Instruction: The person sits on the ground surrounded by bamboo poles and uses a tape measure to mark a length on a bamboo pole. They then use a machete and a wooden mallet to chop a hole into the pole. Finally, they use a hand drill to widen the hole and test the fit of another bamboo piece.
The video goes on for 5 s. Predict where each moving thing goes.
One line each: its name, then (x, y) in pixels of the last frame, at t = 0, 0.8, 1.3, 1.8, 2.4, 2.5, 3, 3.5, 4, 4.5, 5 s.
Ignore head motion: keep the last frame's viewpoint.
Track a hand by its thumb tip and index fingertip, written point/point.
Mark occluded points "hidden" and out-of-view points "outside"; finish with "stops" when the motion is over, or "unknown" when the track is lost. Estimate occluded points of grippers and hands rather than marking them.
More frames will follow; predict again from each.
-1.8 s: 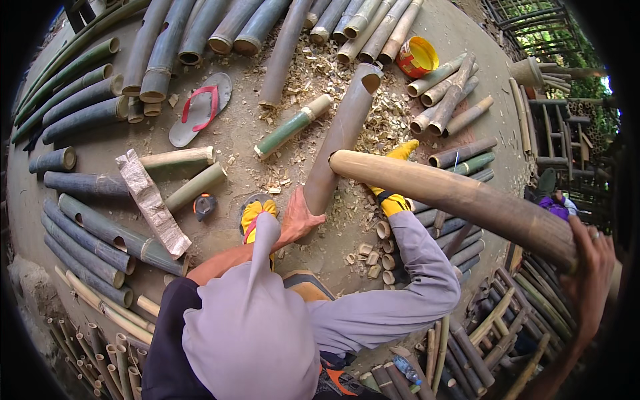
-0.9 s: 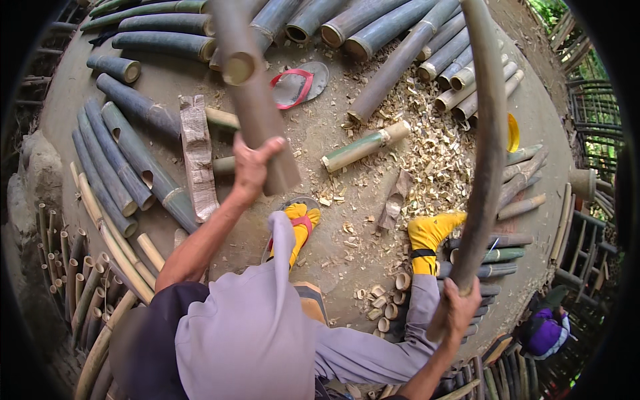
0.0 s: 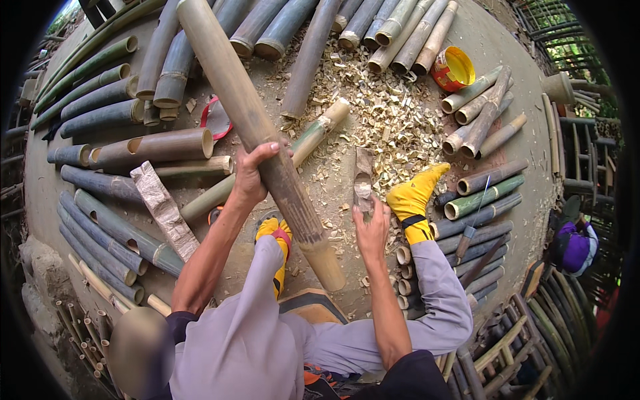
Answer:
long tan bamboo pole: (258, 135) (349, 155) (343, 158) (368, 173) (366, 174) (356, 177) (352, 173) (356, 175) stops
notched wooden block: (363, 180) (366, 191) (366, 146) (353, 132) (351, 160) (357, 157) (354, 150) stops
left hand: (273, 146)/(279, 138) (363, 175)/(352, 149) (358, 176)/(347, 158) (358, 171)/(359, 145) (332, 172)/(336, 152) (332, 170)/(336, 149) (326, 159)/(334, 138) (300, 185)/(301, 166) (278, 192)/(280, 177) (254, 246)/(256, 230) (250, 243)/(250, 225)
right hand: (352, 210)/(372, 197) (324, 234)/(349, 216) (372, 163)/(382, 149) (342, 224)/(369, 210) (343, 229)/(371, 213) (340, 237)/(368, 220) (333, 231)/(362, 214) (372, 226)/(390, 213) (496, 324)/(504, 316) (481, 335)/(486, 329) (433, 329)/(422, 321)

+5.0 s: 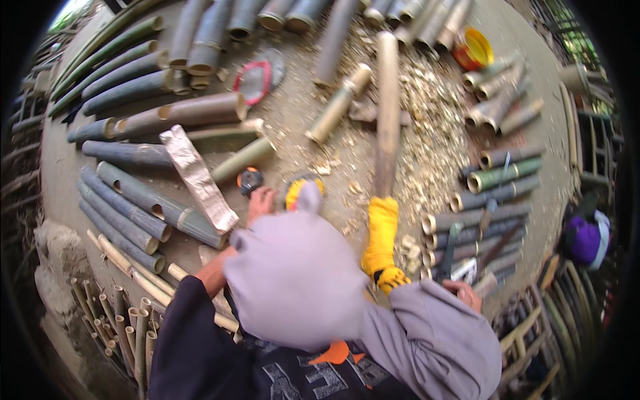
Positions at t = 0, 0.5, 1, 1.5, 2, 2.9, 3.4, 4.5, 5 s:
long tan bamboo pole: (387, 140) (387, 140) (387, 140) (387, 140) (387, 140) (374, 133) stops
orange and black tape measure: (250, 181) (244, 179) (326, 126) (401, 148) (394, 189) (361, 167) (381, 87) (388, 152) (382, 203)
small curved knife: (450, 248) (450, 248) (450, 248) (450, 248) (450, 248) (450, 248) (445, 242) (448, 211) (415, 181)
left hand: (275, 210)/(276, 191) (253, 200)/(254, 177) (320, 131)/(325, 121) (387, 172)/(378, 145) (391, 176)/(385, 181) (353, 146)/(359, 150) (372, 72)/(378, 77) (377, 134)/(385, 142) (377, 182)/(382, 194)
right hand: (459, 288)/(447, 282) (440, 245)/(432, 233) (386, 181)/(385, 169) (400, 169)/(404, 153) (440, 159)/(436, 153) (361, 178)/(380, 170) (436, 259)/(453, 249) (437, 221)/(437, 214) (413, 199)/(414, 186)

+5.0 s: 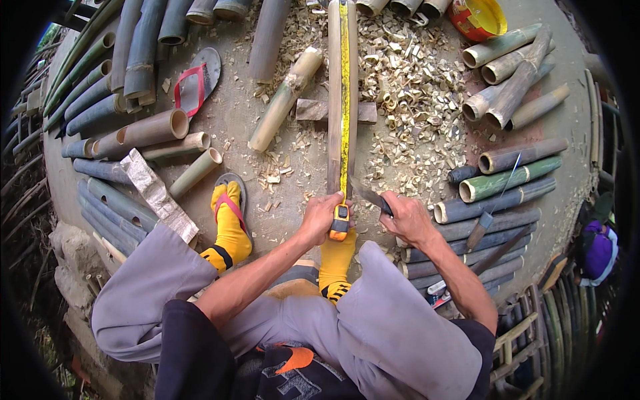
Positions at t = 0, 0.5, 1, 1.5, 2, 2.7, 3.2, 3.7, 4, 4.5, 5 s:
short green and tan bamboo piece: (285, 99) (285, 99) (285, 99) (285, 99) (285, 99) (283, 92) (249, 110) (322, 172) (321, 182) (317, 192) (321, 193)
orange and black tape measure: (340, 221) (340, 222) (339, 223) (340, 224) (337, 219) (283, 189) stops
small curved knife: (380, 202) (375, 201) (373, 200) (372, 198) (433, 224) (429, 251) (429, 260) stops
long machete: (495, 203) (495, 203) (495, 203) (495, 203) (495, 203) (495, 203) (495, 205) (495, 211) (486, 211) (391, 160) (407, 169)
left hand: (341, 192)/(349, 204) (341, 192)/(348, 205) (341, 193)/(349, 206) (341, 194)/(349, 206) (332, 193)/(341, 197) (269, 137)/(252, 123) (229, 98)/(213, 84) (338, 176)/(323, 153) (343, 202)/(326, 178) (343, 223)/(326, 201) (348, 231)/(329, 205)
right hand: (384, 215)/(386, 199) (381, 215)/(383, 198) (380, 215)/(383, 198) (380, 212)/(383, 196) (421, 233)/(436, 218) (420, 255)/(437, 249) (469, 229)/(488, 224) (471, 223)/(482, 224) (456, 229)/(470, 226) (440, 174)/(436, 165) (433, 196)/(448, 183)

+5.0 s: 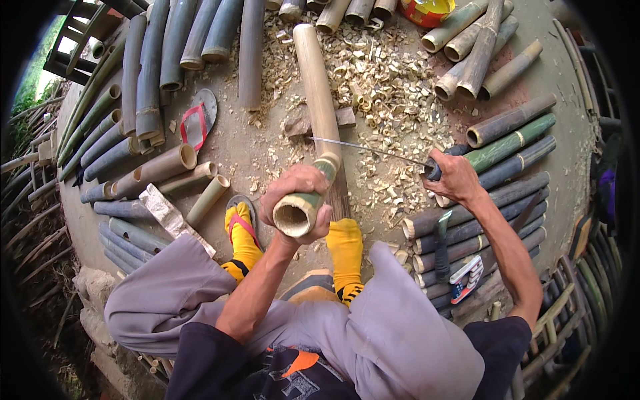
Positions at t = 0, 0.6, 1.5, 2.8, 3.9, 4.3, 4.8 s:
short green and tan bamboo piece: (312, 190) (302, 170) (393, 103) stops
long machete: (390, 156) (472, 168) (265, 113) (281, 158) stops
wooden club mallet: (493, 285) (493, 285) (486, 283) (364, 164) (383, 73) (315, 83) (319, 63)
left hand: (330, 207)/(306, 184) (340, 156)/(308, 128) (297, 169)/(289, 159) (261, 166)/(246, 167) (262, 168)/(250, 168) stops
right hand: (425, 178)/(436, 162) (465, 178)/(475, 165) (465, 294)/(482, 297) (370, 206)/(392, 152) (378, 156)/(410, 78) (355, 126)/(344, 57) (356, 124)/(357, 44)

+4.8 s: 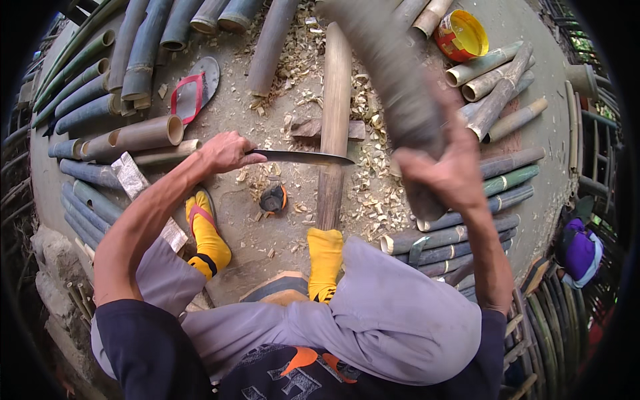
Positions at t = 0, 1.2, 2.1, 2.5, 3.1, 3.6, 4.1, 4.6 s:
long machete: (283, 156) (283, 173) (447, 26) (391, 85) (282, 193) (280, 191) (281, 183) (286, 183)
wooden club mallet: (398, 95) (429, 154) (416, 155) (430, 155) (367, 215) (365, 213) (325, 256) (332, 239)
left hand: (264, 161)/(248, 156) (241, 190)/(241, 171) (436, 23)/(430, 24) (334, 89)/(330, 80) (235, 191)/(237, 183) (234, 186)/(237, 178) (233, 180)/(237, 171) (238, 175)/(240, 167)
right hand: (397, 160)/(424, 80) (413, 179)/(446, 155) (396, 179)/(434, 166) (409, 171)/(443, 166) (353, 243)/(381, 221) (355, 242)/(381, 217) (354, 252)/(340, 234) (361, 230)/(359, 206)

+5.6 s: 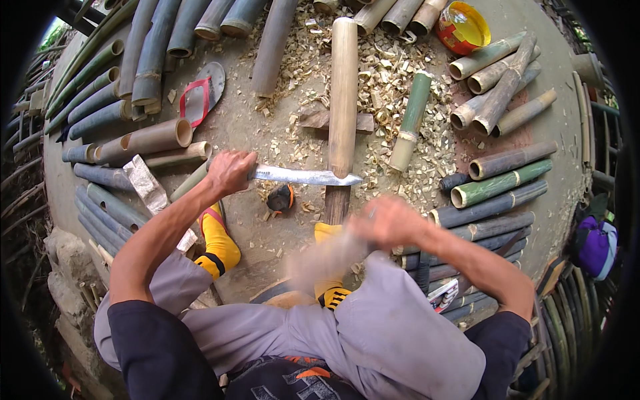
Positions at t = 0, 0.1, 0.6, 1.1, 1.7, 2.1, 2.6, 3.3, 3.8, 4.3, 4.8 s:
long machete: (292, 176) (290, 173) (283, 188) (287, 147) (285, 147) (286, 149) (282, 152) (291, 180) (285, 179) stops
wooden club mallet: (335, 255) (348, 200) (427, 211) (407, 204) (367, 122) (359, 148) (350, 157) (403, 190) (357, 227) (342, 207) (324, 284)
left hand: (243, 173)/(246, 163) (242, 174)/(246, 164) (232, 193)/(237, 173) (240, 153)/(235, 144) (239, 154)/(238, 145) (241, 151)/(240, 144) (239, 159)/(238, 152) (244, 178)/(244, 167) (235, 175)/(236, 166) (234, 173)/(238, 164) (235, 171)/(239, 161)
right hand: (367, 234)/(356, 208) (373, 224)/(371, 187) (404, 236)/(437, 207) (393, 233)/(428, 194) (376, 158)/(398, 89) (368, 177)/(374, 120) (361, 189)/(373, 138) (389, 213)/(419, 185) (373, 246)/(384, 208) (365, 231)/(359, 202) (358, 248)/(350, 220)

